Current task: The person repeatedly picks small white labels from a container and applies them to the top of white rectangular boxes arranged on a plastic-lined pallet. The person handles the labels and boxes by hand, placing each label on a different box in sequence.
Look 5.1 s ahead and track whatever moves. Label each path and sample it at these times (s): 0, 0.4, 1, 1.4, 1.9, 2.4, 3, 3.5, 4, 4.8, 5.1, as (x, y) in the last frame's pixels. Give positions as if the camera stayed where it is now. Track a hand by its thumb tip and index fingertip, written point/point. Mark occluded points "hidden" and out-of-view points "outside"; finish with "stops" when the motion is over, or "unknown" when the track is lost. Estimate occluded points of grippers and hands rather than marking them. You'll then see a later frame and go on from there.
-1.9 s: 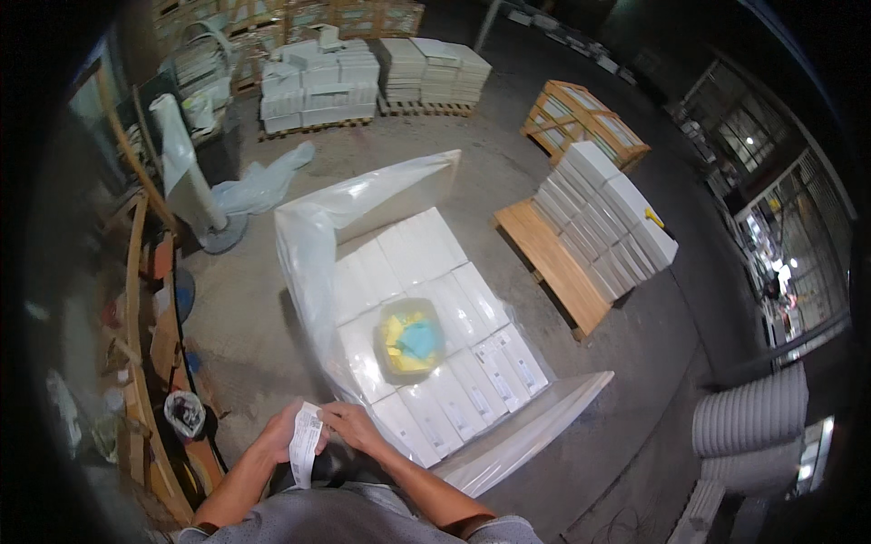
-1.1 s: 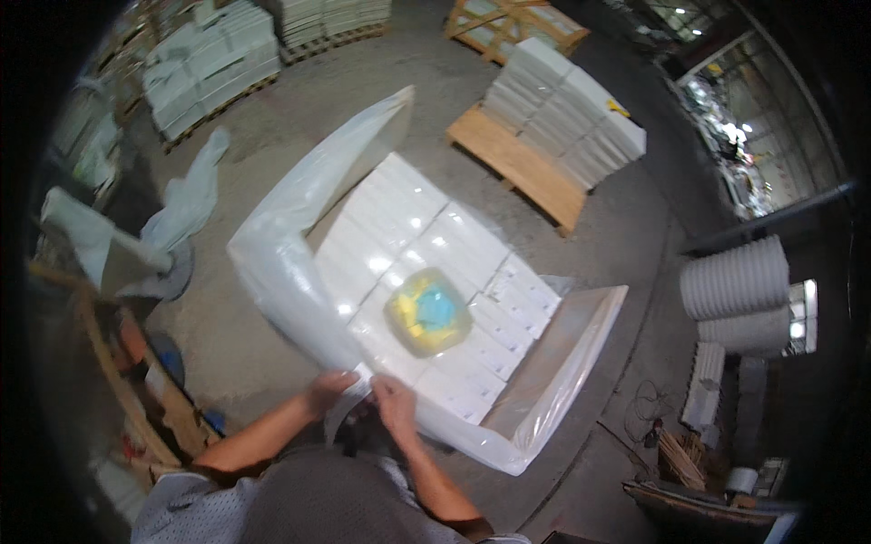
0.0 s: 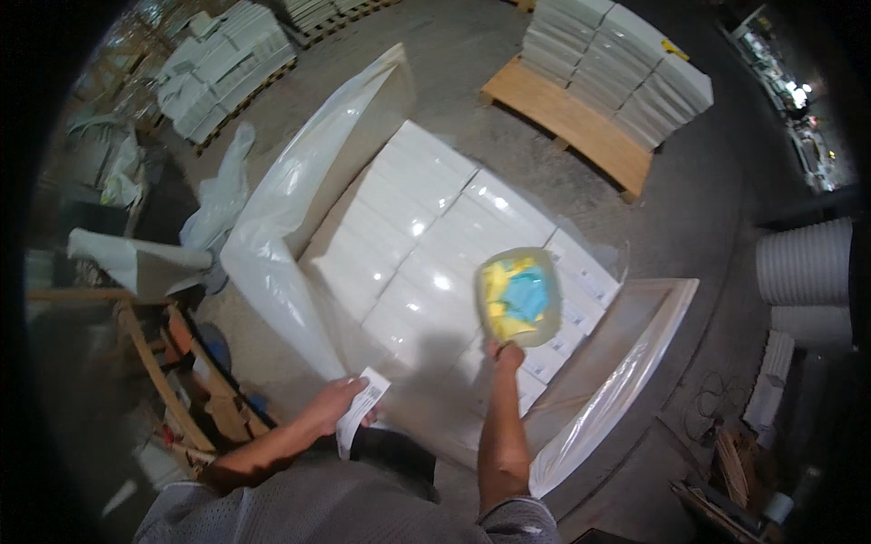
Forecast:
translucent plastic tub of paper scraps: (519, 298) (536, 304) stops
stack of white barcode labels: (359, 407) (359, 401) (348, 351) (323, 346) (331, 354) (334, 361) (329, 360) (343, 362) (345, 367) (362, 363) (376, 370)
white barcode label: hidden hidden hidden hidden hidden hidden hidden hidden hidden (395, 370) (450, 376)
yellow label backing paper: hidden hidden hidden hidden hidden hidden hidden hidden hidden (387, 407) (417, 397)
left hand: (364, 380)/(376, 390) (368, 372)/(375, 386) (356, 320)/(369, 338) (350, 325)/(359, 334) (359, 344)/(368, 346) (361, 354)/(370, 352) (354, 348)/(366, 341) (359, 352)/(362, 339) (370, 362)/(369, 348) (400, 346)/(408, 354) (416, 356)/(415, 357)
right hand: (495, 340)/(499, 344) (476, 352)/(468, 354) (392, 351)/(387, 350) (367, 346)/(368, 343) (377, 355)/(373, 347) (383, 363)/(377, 357) (375, 357)/(373, 350) (380, 359)/(379, 348) (391, 366)/(391, 358) (420, 361)/(418, 356) (425, 365)/(426, 362)

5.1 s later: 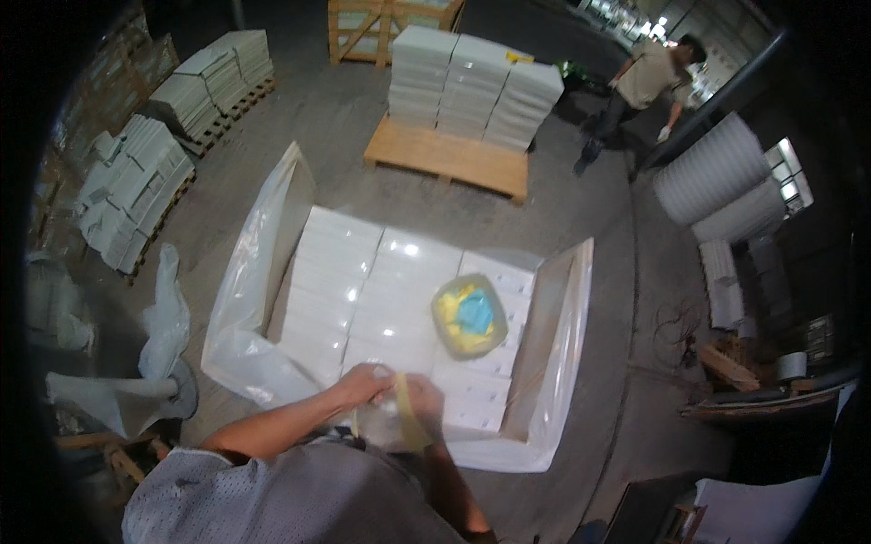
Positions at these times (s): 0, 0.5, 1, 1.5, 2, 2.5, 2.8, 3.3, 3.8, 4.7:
stack of white barcode labels: (367, 405) (395, 365) (383, 382) (372, 399) (359, 416) (356, 406) (348, 409) (346, 411) (344, 411) hidden
white barcode label: (425, 388) (483, 375) (479, 392) (427, 382) (413, 392) (409, 413) (406, 416) (402, 415) (392, 410) (415, 418)
yellow label backing paper: (407, 412) (436, 354) (469, 307) (451, 305) (451, 305) hidden hidden hidden hidden hidden
left hand: (393, 381)/(392, 384) (409, 347)/(408, 349) (452, 301)/(445, 297) (420, 376)/(406, 385) (392, 396)/(387, 395) (392, 404)/(385, 405) (387, 405)/(381, 408) (382, 408)/(377, 409) (378, 405)/(375, 408) (379, 413)/(383, 410)
right hand: (402, 382)/(402, 380) (498, 389)/(491, 394) (505, 395)/(501, 395) (452, 386)/(449, 388) (436, 393)/(433, 395) (424, 425)/(423, 426) (422, 428)/(422, 428) (420, 423)/(420, 429) (404, 413)/(407, 418) (430, 414)/(432, 415)

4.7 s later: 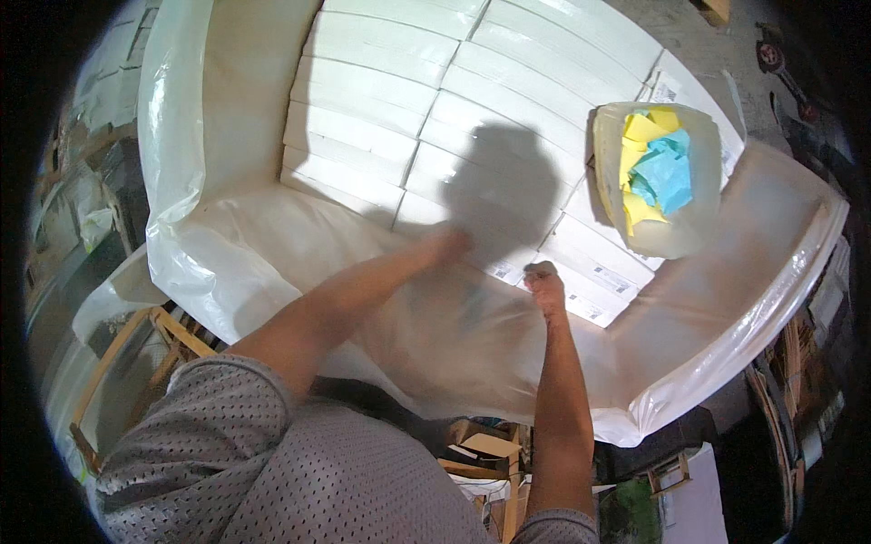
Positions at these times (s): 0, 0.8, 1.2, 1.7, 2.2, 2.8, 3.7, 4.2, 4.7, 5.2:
stack of white barcode labels: hidden (368, 322) (380, 351) (389, 363) (396, 370) (402, 368) (384, 403) (382, 408) (389, 401) (383, 381)
left hand: (456, 252)/(463, 246) (434, 273)/(438, 320) (435, 290)/(443, 334) (442, 305)/(456, 351) (434, 314)/(462, 350) (438, 310)/(470, 352) (421, 339)/(460, 367) (428, 405)/(460, 385) (435, 425)/(459, 359) (433, 398)/(450, 358)
right hand: (528, 275)/(530, 274) (423, 305)/(426, 288) (424, 356)/(431, 337) (441, 377)/(449, 358) (462, 391)/(479, 363) (475, 392)/(485, 365) (495, 439)/(504, 414) (490, 453)/(491, 434) (496, 445)/(474, 416) (475, 405)/(468, 371)

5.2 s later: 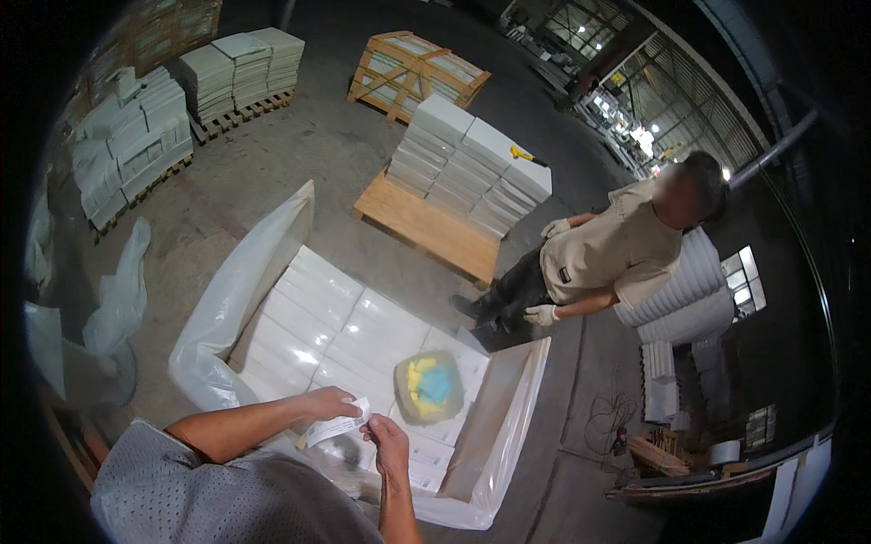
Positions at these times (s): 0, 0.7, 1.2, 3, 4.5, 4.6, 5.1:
stack of white barcode labels: (338, 424) (330, 430) (325, 434) (337, 424) (340, 444) (341, 445) (362, 424)
yellow label backing paper: hidden hidden hidden hidden (379, 457) (381, 457) (391, 407)
left hand: (360, 413)/(360, 414) (359, 421)/(356, 416) (357, 427)/(349, 413) (350, 412)/(353, 415) (379, 426)/(378, 429) (380, 426)/(378, 429) (381, 395)/(380, 396)
right hand: (372, 420)/(367, 417) (367, 425)/(363, 424) (364, 429)/(360, 429) (375, 423)/(367, 422) (384, 430)/(382, 428) (386, 430)/(383, 428) (446, 472)/(439, 470)

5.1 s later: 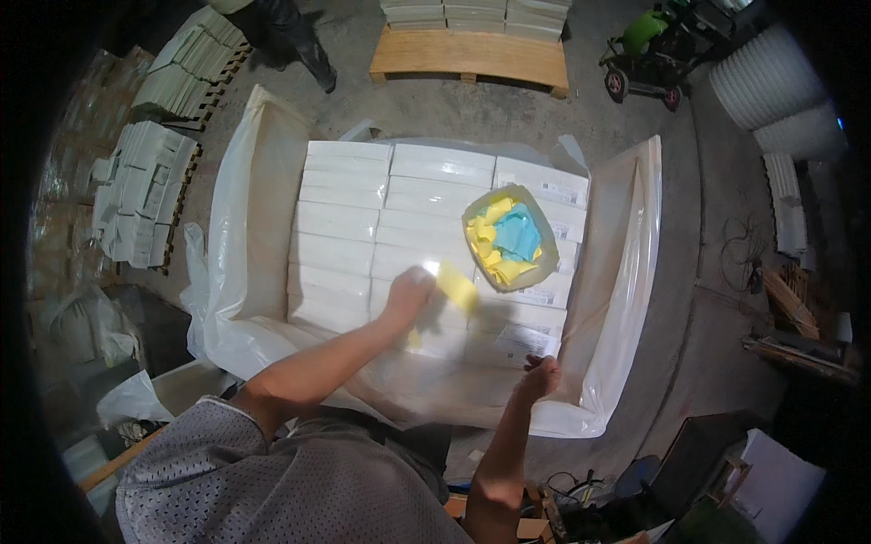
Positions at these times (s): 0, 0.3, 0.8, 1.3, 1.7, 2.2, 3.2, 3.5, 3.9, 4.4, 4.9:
stack of white barcode labels: (415, 326) (472, 275) (410, 331) (383, 360) (387, 367) (405, 374) (394, 348) (393, 348) (377, 342) (376, 342) (391, 341)
white barcode label: (523, 344) (525, 334) (480, 332) (432, 326) (429, 324) (437, 326) (436, 313) stops
yellow label backing paper: (456, 287) (505, 236) (487, 230) (487, 230) hidden hidden hidden hidden hidden hidden hidden
left hand: (430, 279)/(432, 280) (493, 227)/(487, 229) (468, 297)/(453, 305) (429, 320)/(419, 338) (427, 335)/(421, 345) (423, 348)/(425, 344) (424, 314)/(418, 315) (422, 315)/(417, 315) (397, 310)/(394, 310) (407, 309)/(406, 316) (407, 307)/(413, 326)
right hand: (548, 358)/(539, 357) (548, 354)/(543, 352) (500, 338)/(497, 339) (468, 330)/(470, 332) (466, 334)/(464, 334) (469, 338)/(468, 337) (462, 331)/(469, 331) (464, 327)/(465, 332) (408, 310)/(406, 313) (475, 318)/(471, 323) (403, 325)/(405, 329)

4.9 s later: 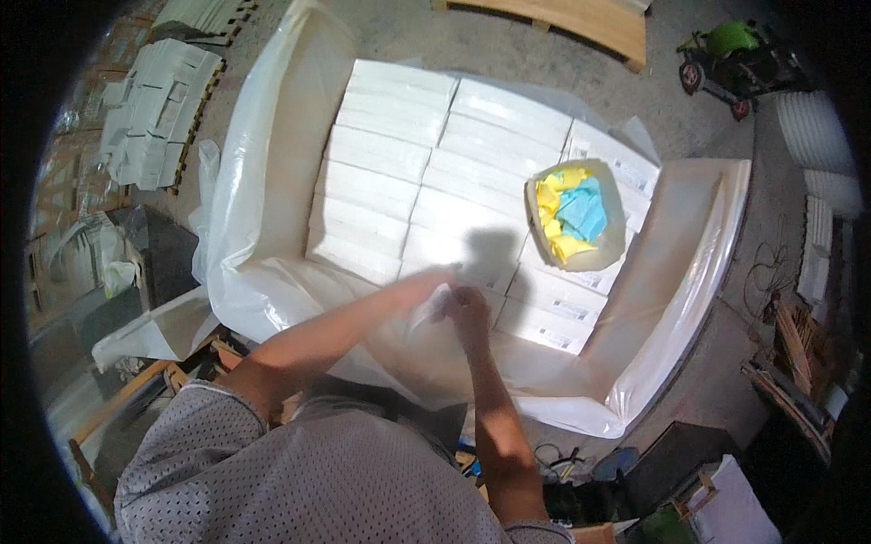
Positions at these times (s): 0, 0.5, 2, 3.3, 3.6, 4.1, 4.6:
stack of white barcode labels: (430, 309) (416, 335) (414, 357) (407, 350) (406, 352) (409, 343) (412, 345)
left hand: (455, 274)/(459, 296) (432, 282)/(449, 310) (447, 336)/(453, 332) (440, 344)/(435, 303) (440, 351)/(436, 309) (442, 330)/(434, 294) (449, 339)/(450, 323)
right hand: (447, 293)/(447, 296) (449, 327)/(448, 329) (454, 338)/(454, 327) (455, 344)/(449, 339) (454, 347)/(447, 343) (455, 336)/(452, 332) (456, 334)/(460, 329)

